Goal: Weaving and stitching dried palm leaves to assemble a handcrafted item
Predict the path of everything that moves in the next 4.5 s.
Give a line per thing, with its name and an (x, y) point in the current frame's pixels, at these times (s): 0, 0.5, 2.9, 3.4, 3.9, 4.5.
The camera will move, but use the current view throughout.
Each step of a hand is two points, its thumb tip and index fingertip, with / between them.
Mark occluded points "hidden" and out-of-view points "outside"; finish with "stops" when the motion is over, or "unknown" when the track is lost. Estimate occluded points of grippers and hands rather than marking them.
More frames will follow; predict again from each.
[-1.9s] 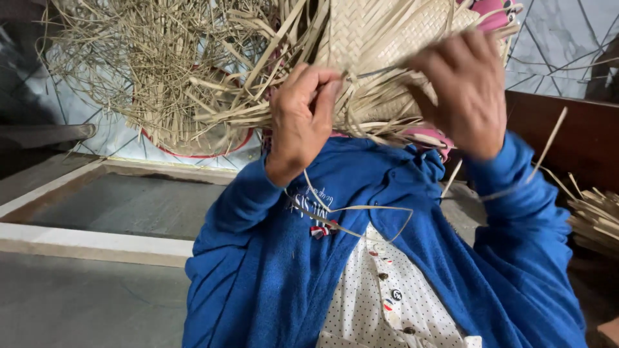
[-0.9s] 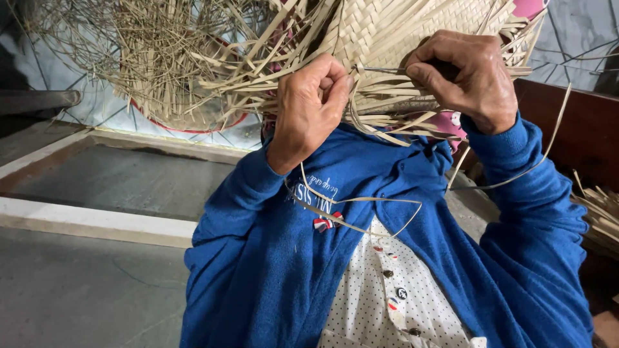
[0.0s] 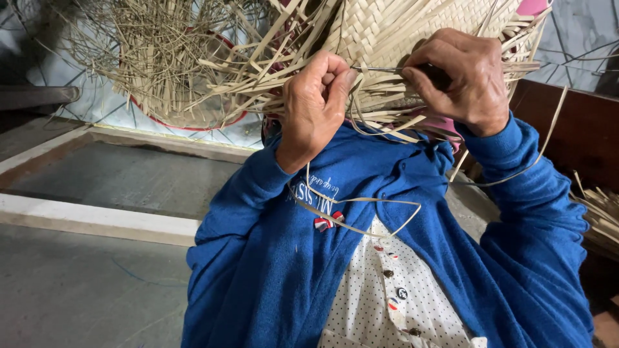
woven palm leaf basket with loose strips: (392, 37) (401, 36) (413, 45) (415, 60) (413, 51) (412, 32)
metal weaving needle with wooden handle: (395, 70) (393, 67) hidden hidden hidden (421, 83)
left hand: (353, 72)/(347, 83) (366, 62)/(343, 62) (381, 47)/(347, 75) (388, 86)/(388, 77) (382, 104)/(381, 74) (387, 105)/(385, 83)
right hand: (403, 66)/(409, 69) (416, 71)/(403, 61) (478, 24)/(470, 41) unknown

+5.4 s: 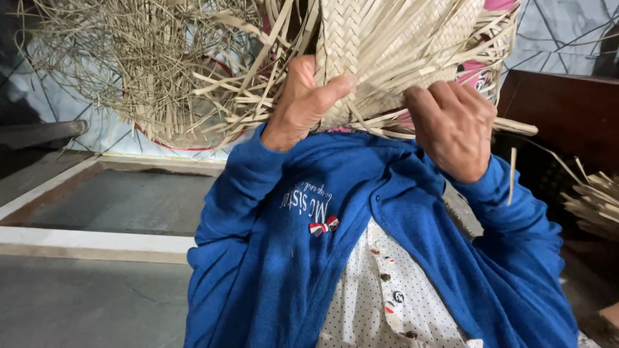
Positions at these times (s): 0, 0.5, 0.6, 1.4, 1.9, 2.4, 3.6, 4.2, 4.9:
woven palm leaf basket with loose strips: (382, 50) (378, 58) (378, 61) (390, 64) (390, 62) stops
metal weaving needle with wooden handle: (404, 104) (387, 105) (381, 116) (387, 107) (389, 102) (387, 97) (375, 107) (387, 106) (381, 103)
left hand: (354, 78)/(327, 98) (355, 67)/(344, 81) (356, 66)/(341, 82) (375, 98)/(365, 56) (362, 68)/(356, 52) (372, 79)/(367, 58) (376, 80)/(373, 62) (380, 87)/(377, 67) (371, 88)/(372, 79)
right hand: (405, 92)/(414, 100) (381, 109)/(397, 107) (378, 122)/(386, 110) (422, 142)/(416, 135) (407, 112)/(405, 108) (399, 108)/(391, 111) (395, 117)/(381, 109) (396, 118)/(392, 109) (389, 111)/(379, 118)

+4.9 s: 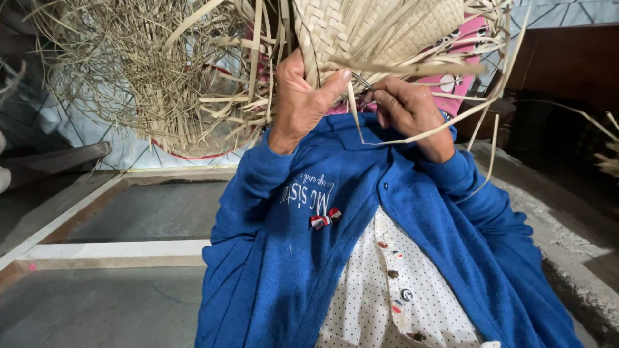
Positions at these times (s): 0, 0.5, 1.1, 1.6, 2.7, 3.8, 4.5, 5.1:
woven palm leaf basket with loose strips: (368, 37) (363, 38) (360, 38) (379, 38) (360, 39) (358, 38) (365, 39) (353, 34)
left hand: (347, 69)/(346, 60) (347, 67)/(342, 76) (347, 77)/(336, 73) (369, 79)/(359, 80) (330, 76)/(329, 83) (337, 75)/(332, 77) (335, 72)/(334, 69) (356, 86)/(347, 85)
right hand: (375, 91)/(367, 100) (374, 92)/(370, 98) (371, 89)/(372, 102) (370, 93)/(367, 95) (368, 89)/(371, 92) (366, 90)/(369, 95) (383, 100)/(370, 86) (389, 104)/(365, 84)

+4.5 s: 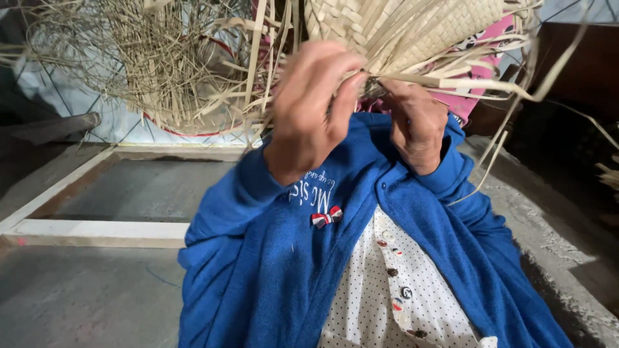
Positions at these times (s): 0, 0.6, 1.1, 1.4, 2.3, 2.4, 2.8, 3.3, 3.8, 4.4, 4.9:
metal weaving needle with wooden handle: (377, 81) (370, 74) hidden hidden hidden hidden hidden hidden (370, 105) (364, 139) (342, 149)
left hand: (358, 71)/(356, 68) (373, 83)/(363, 80) (374, 86)/(363, 82) (387, 94)/(378, 90) (380, 89)/(372, 92) (375, 86)/(365, 88) (364, 75)/(346, 87) (363, 69)/(335, 93) (362, 73)/(369, 76) (358, 80)/(357, 77) (375, 87)/(372, 80)
right hand: (397, 99)/(386, 83) (403, 102)/(381, 80) (400, 113)/(378, 91) (417, 124)/(393, 102) (445, 139)/(426, 105) (450, 143)/(434, 107) (521, 126)/(525, 106) (404, 94)/(418, 67) (373, 107)/(376, 98) (370, 122)/(368, 117) (351, 122)/(337, 113)

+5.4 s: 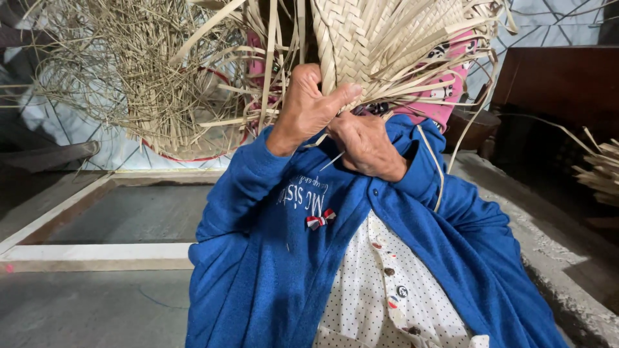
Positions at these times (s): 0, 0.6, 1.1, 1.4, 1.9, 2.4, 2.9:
metal weaving needle with wooden handle: (336, 159) (354, 165) (346, 154) (330, 144) (358, 162) (344, 171) (338, 177)
left hand: (358, 86)/(327, 100) (361, 68)/(331, 82) (363, 71)/(342, 84) (364, 67)/(346, 80) (378, 90)/(374, 90) (371, 87)/(333, 104) (365, 87)/(348, 100)
right hand: (348, 137)/(333, 133) (353, 125)/(338, 114) (352, 121)/(340, 112) (345, 110)/(331, 104) (346, 137)/(354, 129) (346, 147)/(346, 149) (324, 167)/(322, 153)

